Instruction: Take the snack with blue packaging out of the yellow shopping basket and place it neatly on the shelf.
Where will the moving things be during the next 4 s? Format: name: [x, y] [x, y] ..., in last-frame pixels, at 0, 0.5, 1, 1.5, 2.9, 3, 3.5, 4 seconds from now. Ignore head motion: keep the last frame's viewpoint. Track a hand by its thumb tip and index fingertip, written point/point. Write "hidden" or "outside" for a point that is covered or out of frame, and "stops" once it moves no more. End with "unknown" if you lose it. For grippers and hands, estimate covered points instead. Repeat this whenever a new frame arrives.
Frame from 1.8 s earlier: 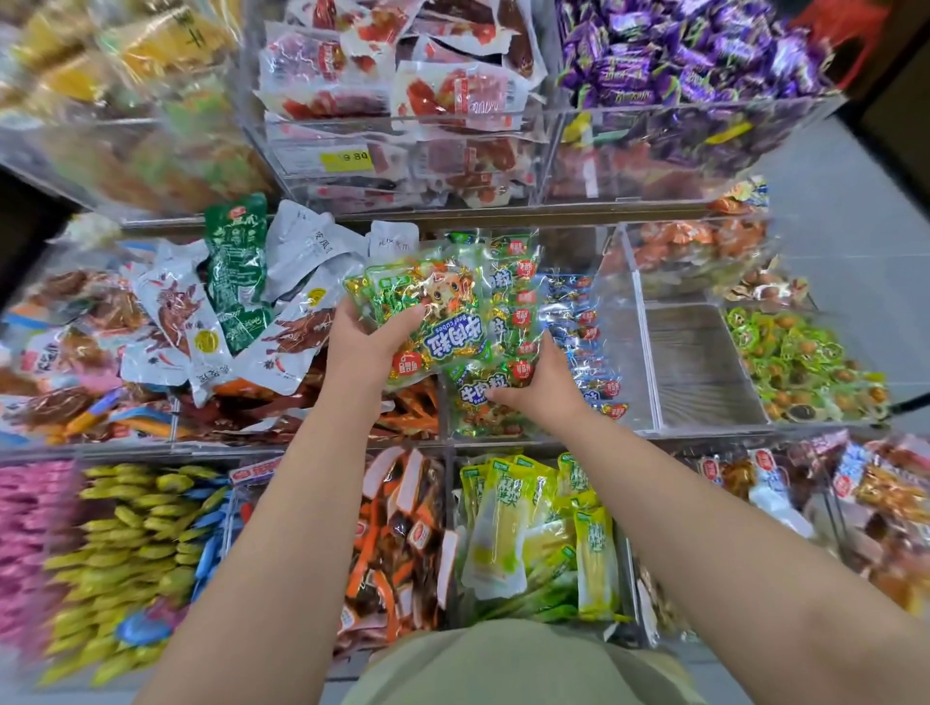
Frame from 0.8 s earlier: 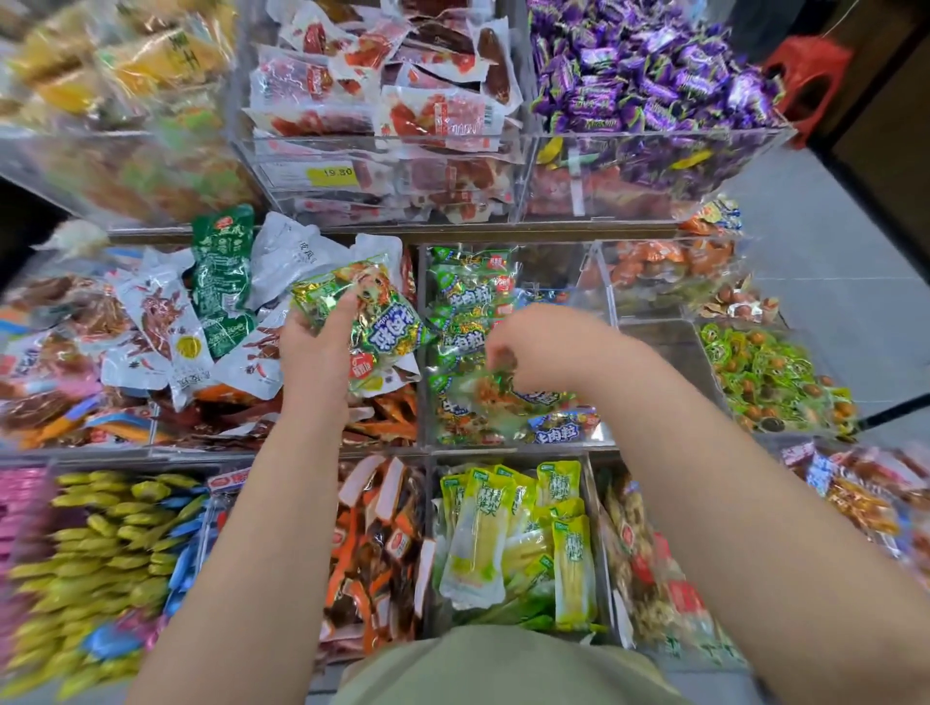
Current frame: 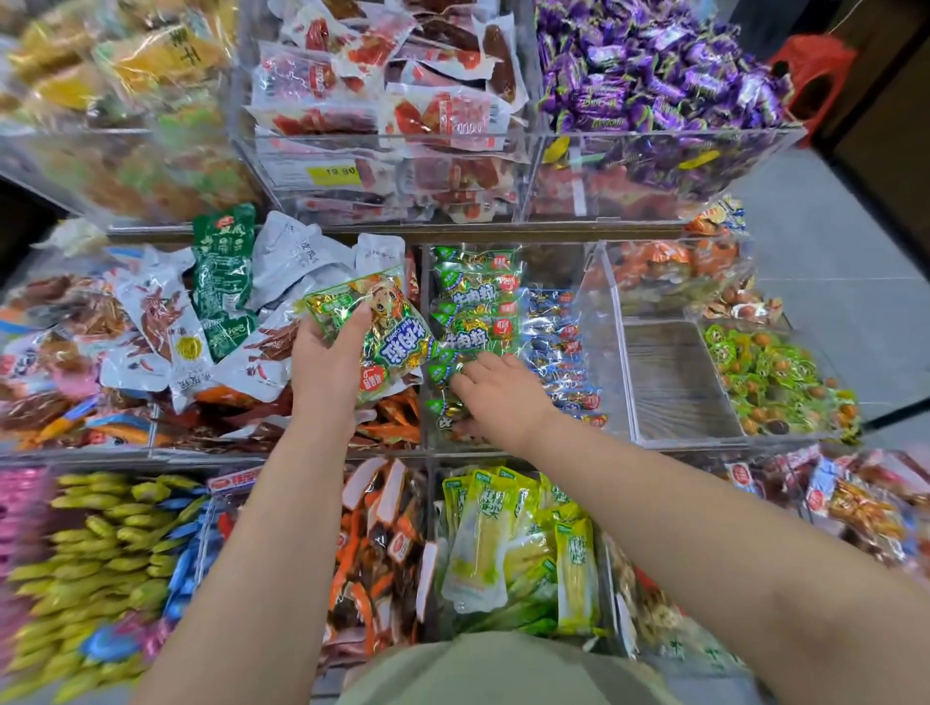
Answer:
green snack packet: [371, 331] [399, 334] [510, 321] [491, 397] [499, 391] stops
green snack packet: [458, 392] [490, 423] [490, 423] [490, 423] hidden hidden hidden hidden
left hand: [364, 303]/[323, 314] [386, 329]/[368, 313] [494, 373]/[478, 335] [473, 397]/[476, 319] [515, 437]/[495, 324] [517, 437]/[504, 319] [509, 438]/[511, 326] [518, 438]/[514, 320]
right hand: [455, 421]/[458, 381] [448, 417]/[460, 362] [519, 346]/[526, 339] [525, 417]/[524, 401] [532, 302]/[541, 297] [531, 283]/[534, 287] [510, 254]/[524, 247] [541, 325]/[530, 329]

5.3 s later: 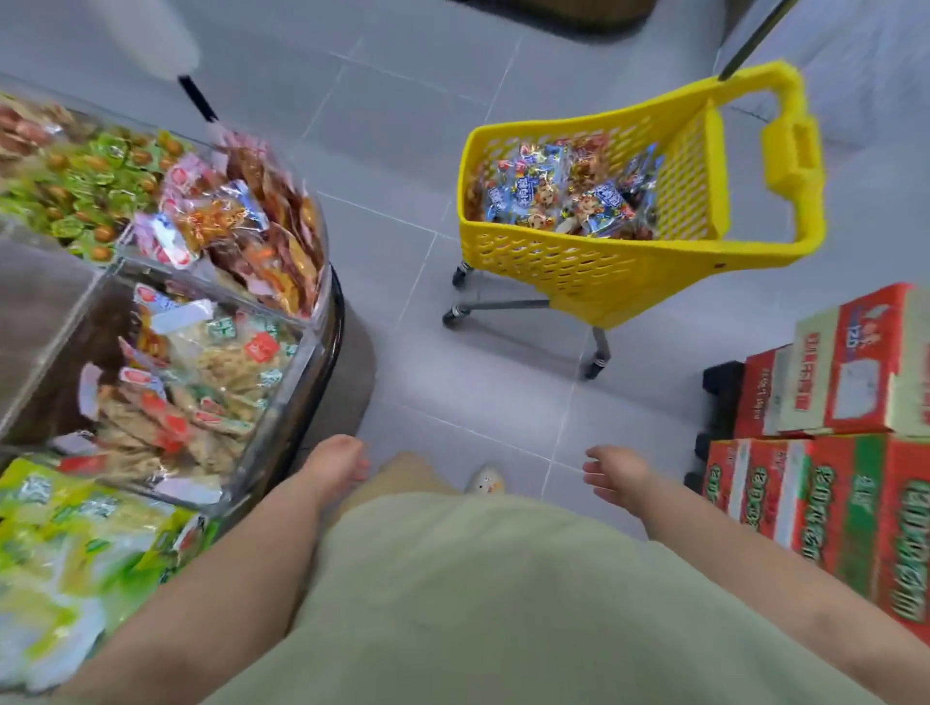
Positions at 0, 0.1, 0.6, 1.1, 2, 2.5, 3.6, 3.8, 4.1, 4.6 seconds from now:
blue snack packet: hidden hidden [528, 200] [528, 200] [515, 200] [520, 191] [470, 153] [459, 169] [473, 149] hidden
blue snack packet: hidden hidden [531, 164] [531, 164] [531, 164] [531, 164] [519, 170] [521, 177] [533, 131] [461, 156]
left hand: [361, 449]/[366, 457] [376, 423]/[379, 434] [394, 263]/[397, 264] [435, 201]/[435, 206] [463, 175]/[454, 191] [470, 166]/[457, 178] [468, 140]/[466, 141] [463, 151]/[455, 158] [473, 131]/[471, 136] [463, 148]/[450, 156]
right hand: [586, 455]/[584, 462] [597, 447]/[593, 452] [580, 318]/[578, 321] [570, 201]/[566, 201] [524, 190]/[546, 193] [543, 176]/[549, 175] [528, 178]/[538, 156] [529, 180]/[535, 167] [534, 125]/[554, 136] [532, 226]/[533, 225]

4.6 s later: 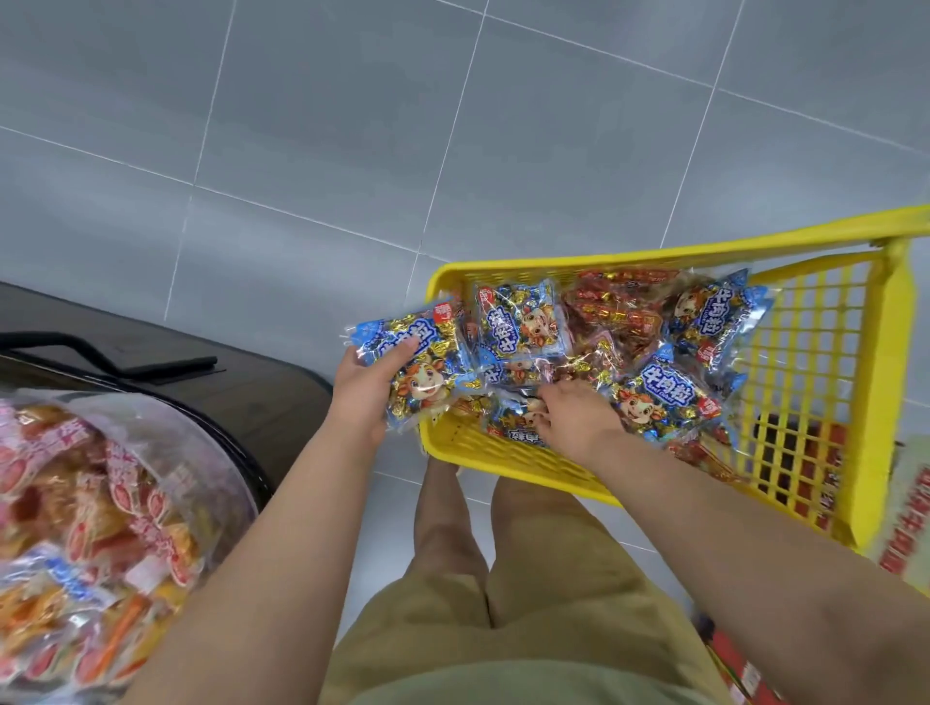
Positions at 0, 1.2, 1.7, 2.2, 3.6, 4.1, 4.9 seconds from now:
blue snack packet: [416, 362] outside outside outside outside outside outside
blue snack packet: [520, 419] [199, 613] outside outside outside outside outside
left hand: [419, 343]/[401, 339] outside outside outside outside outside outside
right hand: [541, 416]/[544, 394] [179, 575]/[179, 581] outside outside outside outside outside

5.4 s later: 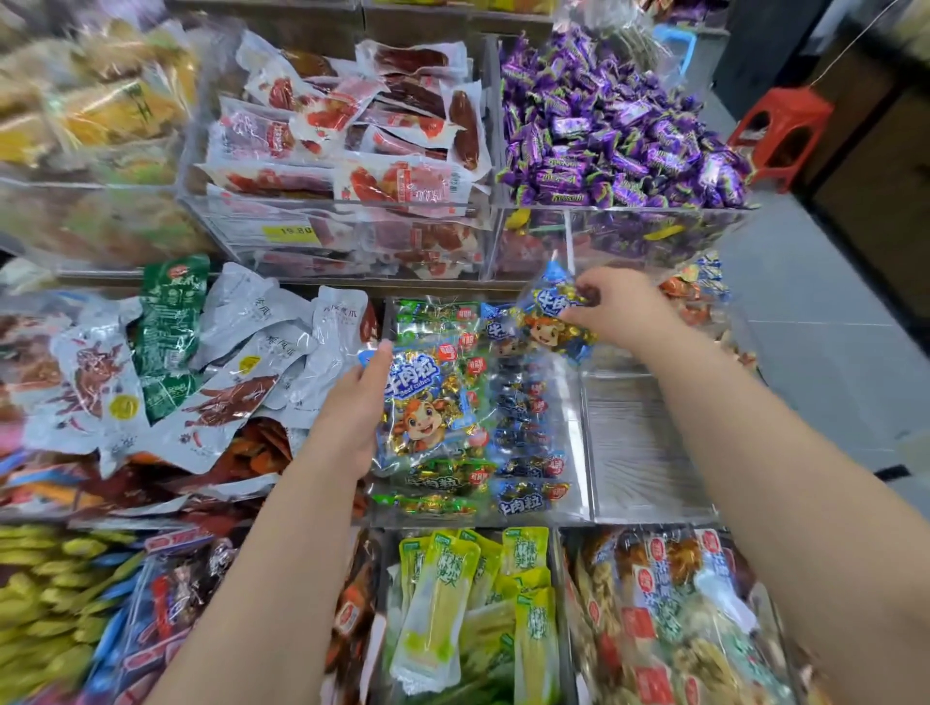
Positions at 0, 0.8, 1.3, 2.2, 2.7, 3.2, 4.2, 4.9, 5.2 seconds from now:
blue snack packet: [426, 407] [429, 410] [477, 389] [520, 351] [512, 348] [512, 348] hidden hidden hidden
blue snack packet: [552, 314] [523, 328] [522, 316] [522, 316] [522, 316] [522, 316] hidden hidden hidden
left hand: [381, 331]/[367, 354] [428, 370]/[422, 361] [464, 350]/[472, 346] [487, 387]/[459, 340] [489, 388]/[463, 338] [510, 429]/[525, 431] outside outside outside
right hand: [559, 311]/[579, 301] [532, 373]/[529, 362] [486, 365]/[478, 332] [520, 366]/[516, 308] [511, 366]/[506, 310] [579, 472]/[566, 462] outside outside outside

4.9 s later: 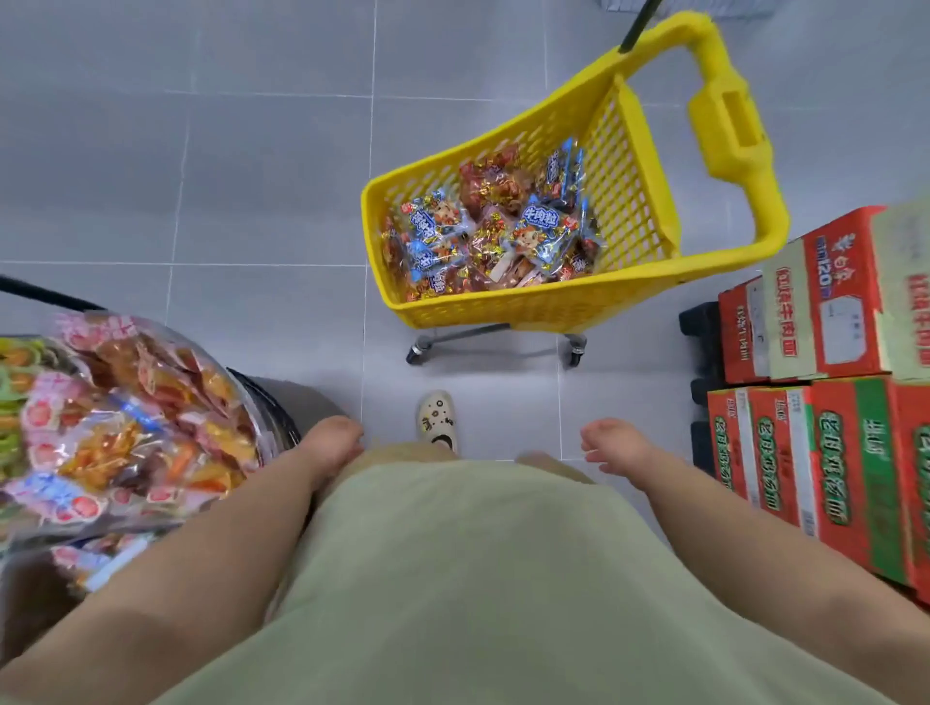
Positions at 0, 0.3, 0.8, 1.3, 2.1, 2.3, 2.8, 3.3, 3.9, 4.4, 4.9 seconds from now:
blue snack packet: [436, 219] [436, 219] [436, 219] [425, 225] [380, 248] [358, 256] [364, 251] [383, 236] [420, 243] [329, 214] [229, 410]
blue snack packet: [433, 257] [433, 257] [433, 257] [433, 257] [435, 239] [431, 267] [463, 230] [406, 235] hidden hidden hidden
blue snack packet: [542, 233] [542, 233] [542, 233] [542, 233] [542, 233] [542, 233] [542, 233] [542, 233] [528, 232] [454, 223] [289, 277]
left hand: [357, 435]/[360, 453] [356, 357]/[358, 363] [369, 271]/[370, 289] [373, 235]/[378, 250] [375, 243]/[382, 247] [356, 248]/[360, 249] [360, 241]/[361, 247] [381, 216]/[382, 234] [421, 235]/[411, 236] [334, 214]/[314, 206] [204, 404]/[182, 430]
right hand: [586, 434]/[583, 439] [555, 335]/[550, 346] [498, 217]/[497, 224] [424, 217]/[452, 219] [422, 213]/[425, 223] [430, 241]/[456, 234] [467, 203]/[478, 213] [405, 218]/[419, 219] [509, 238]/[534, 230] [449, 208]/[476, 197] [300, 274]/[281, 270]

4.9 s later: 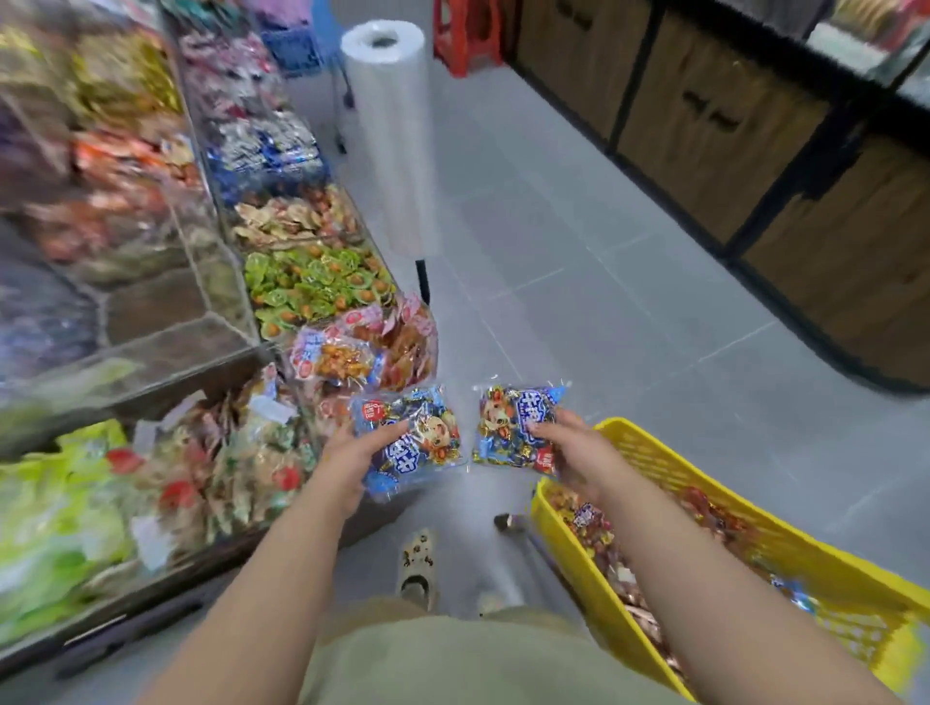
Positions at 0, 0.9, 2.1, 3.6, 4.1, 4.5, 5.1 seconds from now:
blue snack packet: [408, 439] outside outside outside outside outside outside
blue snack packet: [519, 426] [45, 421] outside outside stops
left hand: [407, 424]/[381, 414] outside outside outside outside outside outside
right hand: [525, 432]/[520, 416] [71, 416]/[72, 412] outside outside outside outside outside

